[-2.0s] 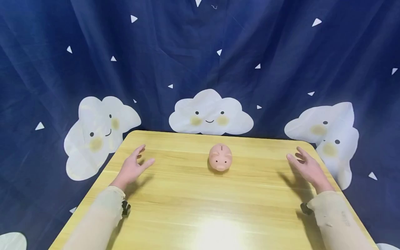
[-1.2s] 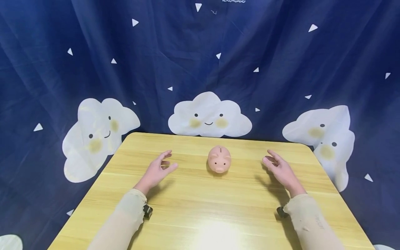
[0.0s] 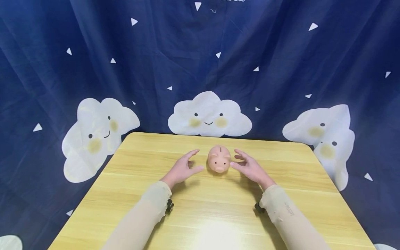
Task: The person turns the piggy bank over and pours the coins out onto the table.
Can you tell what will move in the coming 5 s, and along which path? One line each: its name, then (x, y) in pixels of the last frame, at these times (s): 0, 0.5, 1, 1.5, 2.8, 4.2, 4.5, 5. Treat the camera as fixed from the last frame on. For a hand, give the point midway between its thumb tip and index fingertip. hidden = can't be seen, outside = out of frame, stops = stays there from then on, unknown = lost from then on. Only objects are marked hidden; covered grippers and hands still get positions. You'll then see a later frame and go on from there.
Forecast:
left hand: (200, 158) (209, 159) (215, 159) (216, 160) (212, 161) (209, 161) stops
right hand: (233, 156) (227, 156) (224, 157) (224, 159) (221, 159) stops

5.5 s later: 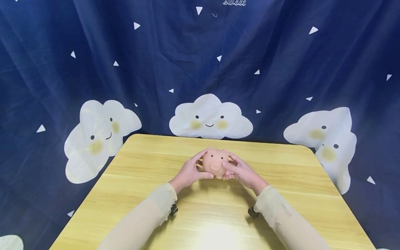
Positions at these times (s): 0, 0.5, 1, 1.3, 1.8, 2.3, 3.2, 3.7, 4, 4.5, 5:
pink piggy bank: (216, 162) (216, 163) (216, 164) (216, 165) stops
round black plug: hidden hidden (216, 176) (216, 179) (216, 179) (214, 173) (215, 169) (216, 169) (217, 167) (217, 164) (217, 163)

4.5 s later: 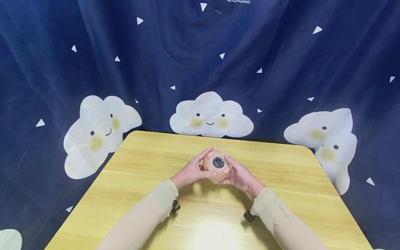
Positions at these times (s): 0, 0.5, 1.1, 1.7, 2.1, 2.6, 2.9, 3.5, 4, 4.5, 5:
right hand: (220, 157) (220, 156) (219, 157) (218, 159) (222, 157) (214, 161) (214, 161) (216, 165) (217, 168) (215, 162) (216, 164)

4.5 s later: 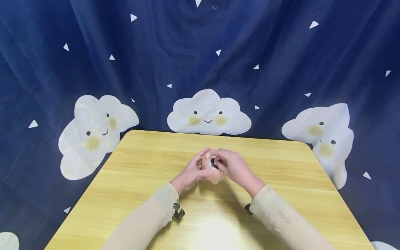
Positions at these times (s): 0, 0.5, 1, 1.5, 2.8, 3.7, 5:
round black plug: (215, 163) (215, 165) (216, 165) (216, 164) (223, 159) (267, 167) hidden
right hand: (213, 160) (214, 163) (218, 158) (220, 158) (229, 149) (277, 158) (261, 153)

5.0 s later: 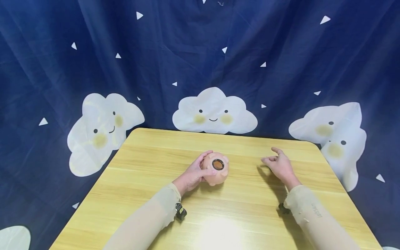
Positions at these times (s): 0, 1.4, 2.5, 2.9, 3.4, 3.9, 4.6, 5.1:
pink piggy bank: (216, 169) (219, 161) (219, 160) (219, 162) (217, 161) (216, 161) (217, 158) (217, 158)
left hand: (213, 161) (213, 156) (210, 151) (210, 154) (209, 154) (208, 156) (209, 157) (209, 148)
right hand: (267, 153) (223, 158) (225, 158) (223, 159) (220, 163) (224, 157) stops

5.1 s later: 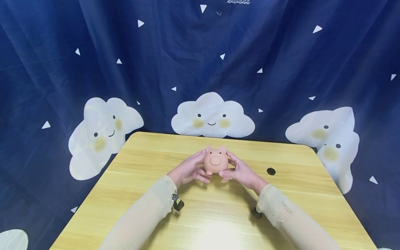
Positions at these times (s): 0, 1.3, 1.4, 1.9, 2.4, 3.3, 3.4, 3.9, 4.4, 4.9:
left hand: (207, 151) (206, 155) (207, 155) (209, 156) (212, 158) (207, 155) stops
right hand: (221, 161) (220, 161) (221, 162) (224, 154) (226, 154) (224, 159) stops

